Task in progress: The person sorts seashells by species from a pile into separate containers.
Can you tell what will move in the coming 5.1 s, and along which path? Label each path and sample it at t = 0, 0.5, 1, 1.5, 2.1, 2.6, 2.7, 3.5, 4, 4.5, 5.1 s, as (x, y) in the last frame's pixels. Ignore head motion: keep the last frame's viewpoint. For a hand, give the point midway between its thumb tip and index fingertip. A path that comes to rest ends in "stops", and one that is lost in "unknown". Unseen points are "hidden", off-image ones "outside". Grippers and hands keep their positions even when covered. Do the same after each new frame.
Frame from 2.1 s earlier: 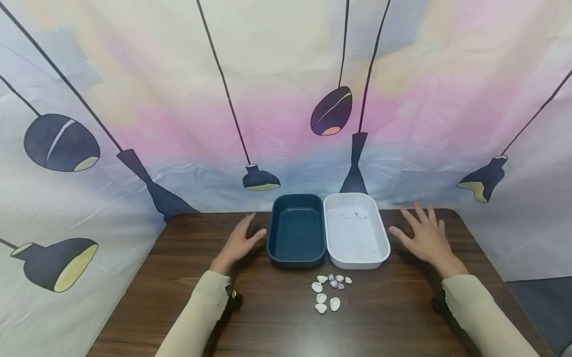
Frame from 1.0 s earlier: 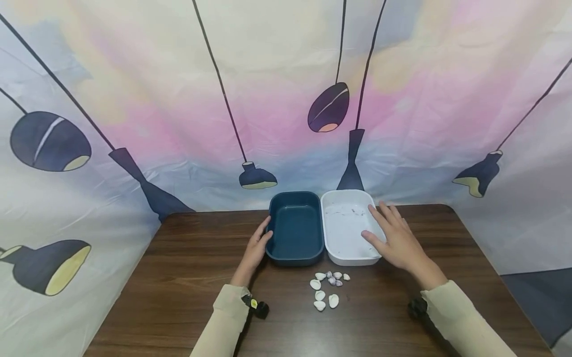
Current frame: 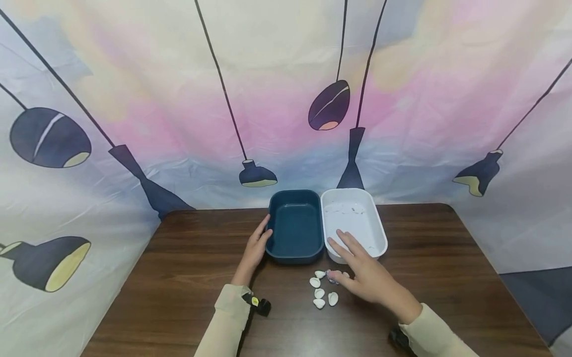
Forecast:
white seashell: (333, 298) (333, 298) (333, 298) (333, 298) (329, 291) (318, 267) (314, 265) (300, 236) (295, 230) (289, 229) (283, 228)
right hand: (322, 258) (315, 282) (321, 304) (321, 301) (321, 296) (309, 274) (305, 271) (289, 240) (287, 237) (283, 238) (279, 240)

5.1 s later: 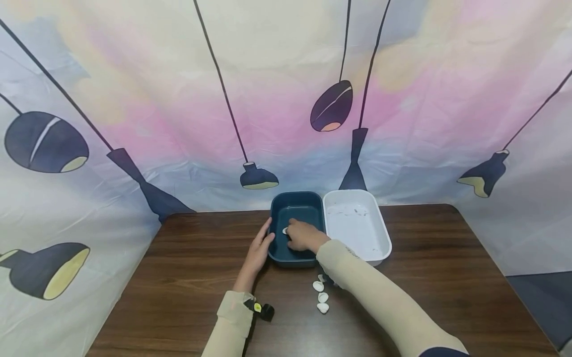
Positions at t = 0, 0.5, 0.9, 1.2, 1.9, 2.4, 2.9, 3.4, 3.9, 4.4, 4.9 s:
right hand: (281, 242) (282, 237) (282, 238) (285, 242) (293, 251) (291, 264) (296, 280) (303, 293) (308, 298) stops

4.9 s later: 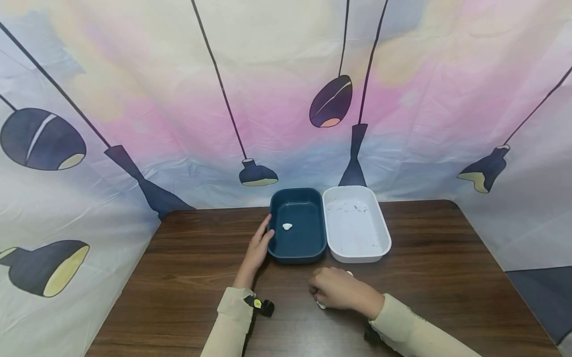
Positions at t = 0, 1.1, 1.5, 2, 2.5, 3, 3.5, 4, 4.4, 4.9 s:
white seashell: (316, 291) (313, 281) (309, 274) (304, 261) (299, 248) (298, 239) (297, 232) (297, 225) stops
right hand: (310, 298) (308, 288) (303, 281) (296, 266) (288, 251) (288, 247) (291, 244) (290, 244) (290, 243) (292, 237)

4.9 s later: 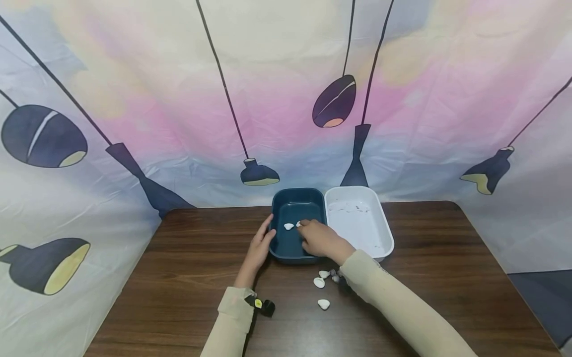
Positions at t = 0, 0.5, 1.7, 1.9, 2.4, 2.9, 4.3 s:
right hand: (294, 237) (293, 239) (301, 272) (303, 276) (307, 285) (304, 289) (302, 295)

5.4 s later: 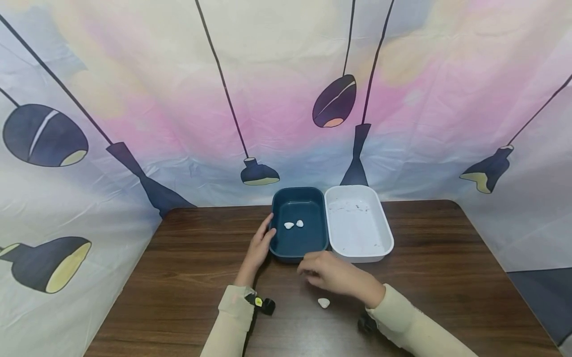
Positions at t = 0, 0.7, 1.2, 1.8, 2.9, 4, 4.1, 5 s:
white seashell: (307, 274) (301, 246) (301, 238) hidden (308, 230) stops
right hand: (294, 279) (287, 251) (291, 242) (294, 240) (293, 229) (305, 251) (305, 252) (309, 276)

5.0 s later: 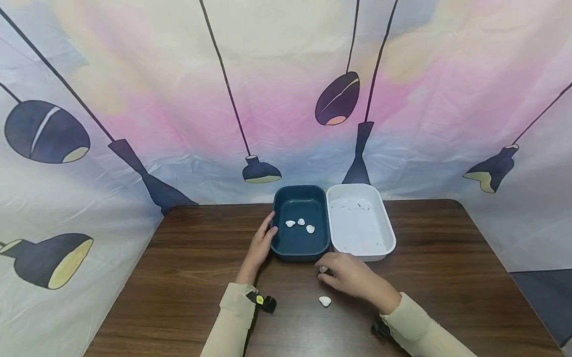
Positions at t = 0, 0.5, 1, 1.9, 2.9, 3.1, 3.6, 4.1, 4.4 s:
white seashell: (323, 269) (323, 271) (321, 272) (318, 273) (316, 276) (316, 275) (313, 271) (312, 259) (312, 249)
right hand: (311, 274) (311, 277) (310, 278) (310, 277) (309, 281) (309, 282) (304, 276) (302, 263) (301, 253)

